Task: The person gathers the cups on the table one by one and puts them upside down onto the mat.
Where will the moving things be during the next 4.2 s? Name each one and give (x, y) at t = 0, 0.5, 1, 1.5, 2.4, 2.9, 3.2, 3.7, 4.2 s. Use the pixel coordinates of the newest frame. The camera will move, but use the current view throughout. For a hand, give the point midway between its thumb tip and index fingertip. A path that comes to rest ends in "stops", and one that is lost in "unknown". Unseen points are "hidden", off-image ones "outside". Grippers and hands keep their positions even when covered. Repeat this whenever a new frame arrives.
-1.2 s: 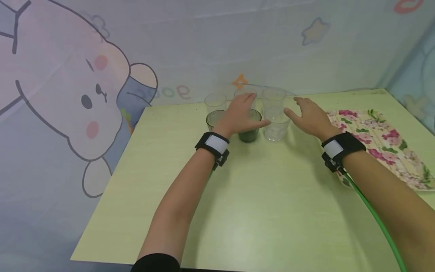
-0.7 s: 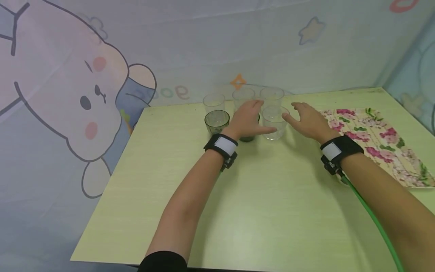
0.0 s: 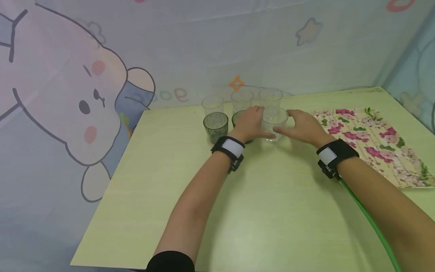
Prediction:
clear faceted glass cup: (274, 124) (274, 124) (274, 124) (276, 121) (280, 113) (275, 116) (273, 116) stops
left hand: (271, 123) (271, 122) (271, 121) (272, 118) (275, 111) (271, 113) (269, 113) (267, 111) (269, 109)
right hand: (281, 122) (281, 123) (282, 124) (283, 122) (286, 114) (283, 115) (281, 116) stops

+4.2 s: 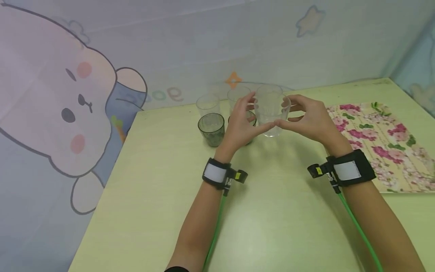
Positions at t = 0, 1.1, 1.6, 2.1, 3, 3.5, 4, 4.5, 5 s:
clear faceted glass cup: (272, 114) (270, 110) (265, 100) (269, 98) (273, 96) (274, 97) (273, 99) (269, 105) (268, 112)
left hand: (267, 109) (264, 109) (257, 102) (260, 103) (259, 103) (258, 103) (256, 102) (269, 111) (276, 117)

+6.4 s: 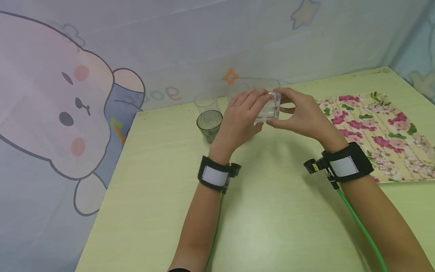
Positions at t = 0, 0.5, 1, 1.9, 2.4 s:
clear faceted glass cup: (263, 107) (262, 103) (268, 103) (274, 105) (282, 107)
left hand: (268, 111) (266, 108) (268, 105) (274, 110) (280, 109)
right hand: (271, 110) (272, 105) (275, 102) (277, 104) (284, 106)

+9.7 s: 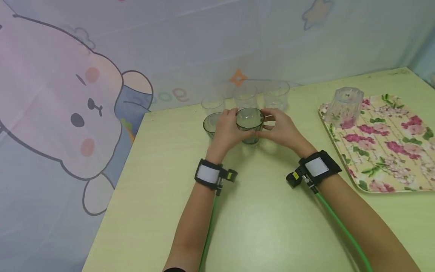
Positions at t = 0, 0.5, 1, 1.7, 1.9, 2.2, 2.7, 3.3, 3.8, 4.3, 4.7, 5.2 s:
smoky green glass cup: (250, 125) (253, 118) (253, 115) (253, 113) (252, 113) (250, 109) (246, 99) (249, 96) (251, 94) (253, 93) stops
left hand: (250, 122) (253, 115) (254, 112) (253, 110) (253, 109) (249, 106) (239, 98) stops
right hand: (260, 123) (263, 117) (265, 114) (264, 112) (264, 111) (263, 108) (262, 110) (263, 110) (265, 108) (267, 105) (270, 103) (272, 102)

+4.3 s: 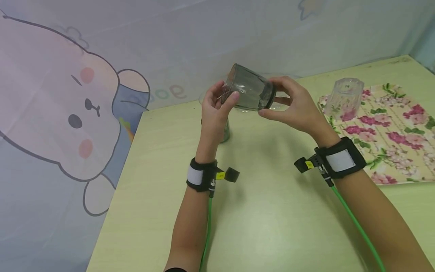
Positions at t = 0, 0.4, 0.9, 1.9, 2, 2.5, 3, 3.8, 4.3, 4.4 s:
smoky green glass cup: (249, 88) (252, 88) (253, 88) (253, 89) (252, 90) (250, 92) (249, 94) (246, 103) stops
left hand: (234, 92) (235, 92) (236, 93) (235, 92) (235, 91) (234, 91) (248, 97) (254, 107) stops
right hand: (264, 100) (267, 98) (270, 97) (272, 96) (272, 96) (270, 97) (268, 98) (261, 105) (261, 103) (262, 102)

